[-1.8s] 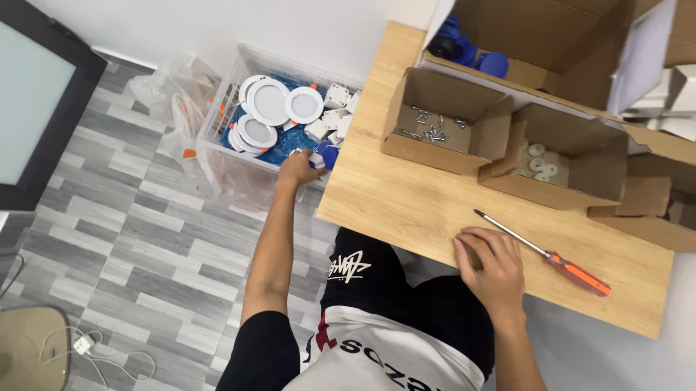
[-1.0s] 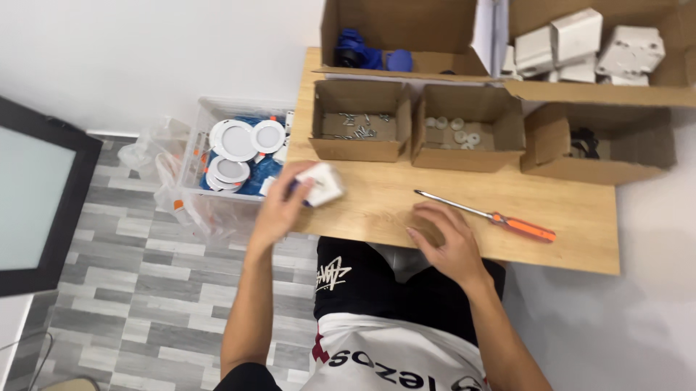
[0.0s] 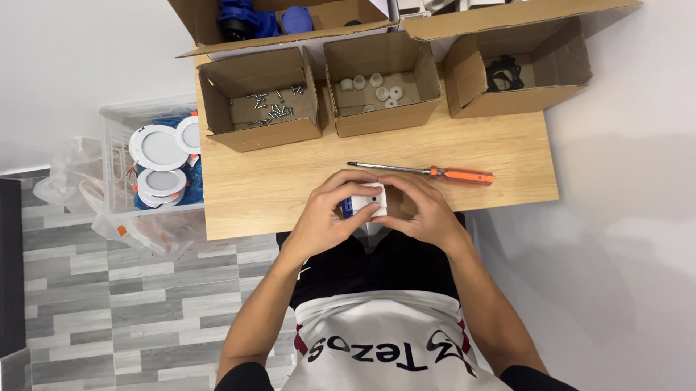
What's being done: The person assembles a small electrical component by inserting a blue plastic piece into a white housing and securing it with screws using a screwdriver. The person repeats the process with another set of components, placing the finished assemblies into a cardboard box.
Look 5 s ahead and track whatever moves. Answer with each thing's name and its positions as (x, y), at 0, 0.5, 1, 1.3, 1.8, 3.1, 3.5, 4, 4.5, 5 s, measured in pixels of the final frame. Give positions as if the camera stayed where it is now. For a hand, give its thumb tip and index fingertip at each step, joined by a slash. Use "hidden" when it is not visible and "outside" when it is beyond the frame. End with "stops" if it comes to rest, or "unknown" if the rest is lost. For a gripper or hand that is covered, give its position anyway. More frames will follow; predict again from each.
white and blue socket housing: (364, 202) (365, 201) (365, 199) (365, 200) (366, 200) (351, 175) (347, 176) (353, 180) stops
orange-handled screwdriver: (424, 171) (424, 171) (424, 171) (424, 171) (424, 171) (429, 169) (467, 179) (453, 197) stops
white round grommet: (374, 199) (375, 198) (376, 197) (375, 196) (360, 166) hidden hidden hidden hidden hidden
left hand: (378, 208)/(383, 191) (383, 213)/(380, 188) (379, 211)/(355, 208) (381, 209)/(375, 186) (367, 175)/(357, 155) (365, 203)/(363, 165) (366, 201)/(342, 163) (376, 196)/(348, 162) stops
right hand: (374, 218)/(380, 178) (373, 218)/(381, 178) (374, 220)/(381, 179) (374, 218)/(381, 179) (373, 218)/(382, 178) (452, 187)/(458, 170) (508, 190)/(514, 182) (499, 202)/(501, 195) (495, 197)/(493, 198) (486, 206)/(494, 195)

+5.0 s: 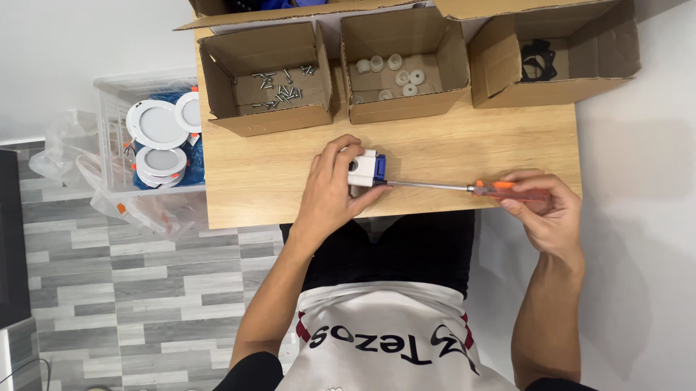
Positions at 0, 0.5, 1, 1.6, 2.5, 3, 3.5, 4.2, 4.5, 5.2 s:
orange-handled screwdriver: (468, 189) (466, 190) (466, 189) (465, 191) (469, 192) (468, 193) (470, 192) (468, 200) (473, 197) (502, 188)
left hand: (389, 189)/(363, 150) (389, 188)/(363, 148) (389, 189)/(361, 148) (387, 187)/(362, 148) (389, 187)/(362, 149) (388, 188)/(363, 149) (386, 186)/(362, 150) (383, 188)/(360, 150) (386, 188)/(359, 150) (333, 130)/(340, 129)
right hand: (506, 202)/(517, 191) (509, 194)/(505, 187) (513, 185)/(497, 187) (489, 218)/(498, 176) (511, 196)/(506, 189) (515, 188)/(501, 192) (504, 212)/(513, 181) (515, 203)/(501, 198) (508, 218)/(518, 213) (537, 211)/(553, 201)

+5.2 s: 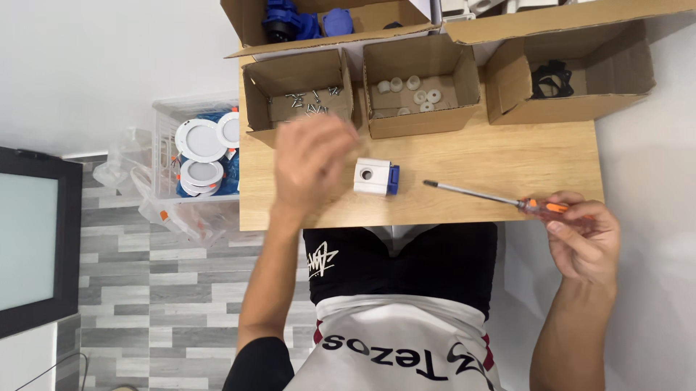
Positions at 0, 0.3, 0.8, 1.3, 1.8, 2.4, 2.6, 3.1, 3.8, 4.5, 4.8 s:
white and blue socket housing: (376, 177) (376, 177) (383, 172) (381, 187) stops
orange-handled screwdriver: (513, 202) (515, 189) (511, 196) (494, 205) (487, 205) (485, 213) (483, 210) (483, 204) (482, 203) (483, 205) (485, 200)
left hand: (348, 143)/(354, 143) (347, 136)/(348, 124) (404, 190)/(395, 154) (407, 207)/(397, 176) (406, 208)/(396, 181) stops
right hand: (552, 227)/(567, 217) (555, 215)/(563, 203) (573, 203)/(562, 200) (553, 209)/(545, 204) (544, 206)/(536, 202) (532, 210)/(525, 224) (528, 217)/(522, 207) (522, 218)/(528, 209) (523, 214)/(528, 209) (524, 206)/(522, 198) (520, 216)/(536, 203)

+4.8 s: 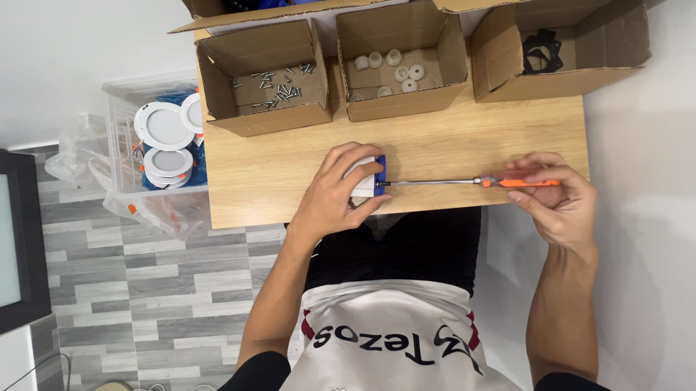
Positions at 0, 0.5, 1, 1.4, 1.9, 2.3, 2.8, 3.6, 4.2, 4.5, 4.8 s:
orange-handled screwdriver: (474, 181) (474, 185) (473, 187) (475, 184) (474, 187) (475, 188) (477, 188) (484, 190) (490, 183) (489, 184) (488, 174)
left hand: (391, 195)/(381, 170) (391, 195)/(381, 170) (392, 194)/(382, 170) (391, 194)/(381, 169) (391, 193)/(388, 167) (392, 193)/(387, 166) (392, 193)/(387, 167) (388, 193)/(386, 176) (332, 131)/(341, 129) (343, 117)/(337, 108) (388, 196)/(380, 144)
right hand: (511, 197)/(527, 184) (518, 192)/(521, 180) (527, 173)/(507, 180) (510, 199)/(524, 190) (513, 191)/(518, 177) (519, 196)/(516, 162) (519, 205)/(533, 190) (527, 204)/(537, 196) (531, 199)/(542, 190) (535, 196)/(539, 188) (530, 195)/(539, 184)

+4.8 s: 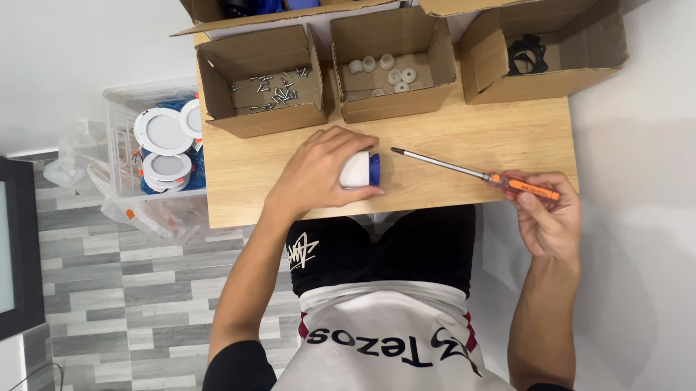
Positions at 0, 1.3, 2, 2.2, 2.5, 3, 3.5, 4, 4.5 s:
white and blue socket housing: (359, 169) (369, 177) stops
orange-handled screwdriver: (481, 175) (483, 196) (482, 198) (482, 200) (488, 198) (483, 200) stops
left hand: (383, 195)/(374, 145) (389, 191)/(382, 180) (391, 191)/(384, 180) (389, 194)/(385, 182) stops
right hand: (521, 195)/(529, 184) (538, 196)/(541, 193) (543, 183)/(537, 203) (541, 179)/(528, 206) (550, 187)/(539, 198) (538, 190)/(531, 197) (514, 216)/(528, 210) (525, 204)/(523, 190) (525, 193)/(520, 192)

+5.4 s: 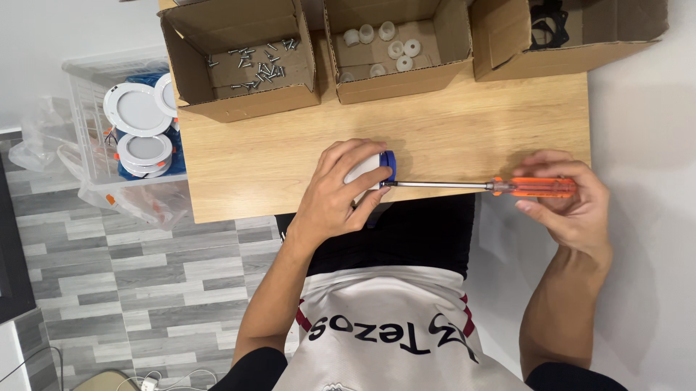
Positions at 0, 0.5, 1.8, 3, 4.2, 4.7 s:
orange-handled screwdriver: (485, 186) (486, 183) (487, 184) (489, 186) (507, 189) (505, 184)
left hand: (387, 184)/(388, 174) (388, 184)/(389, 174) (385, 182)/(389, 174) (386, 182)/(386, 176) (268, 49)/(254, 63) (390, 184)/(385, 148)
right hand: (519, 208)/(539, 177) (528, 197)/(541, 186) (527, 199)/(543, 188) (533, 197)/(548, 187) (555, 206)/(576, 199) (572, 189)/(569, 179)

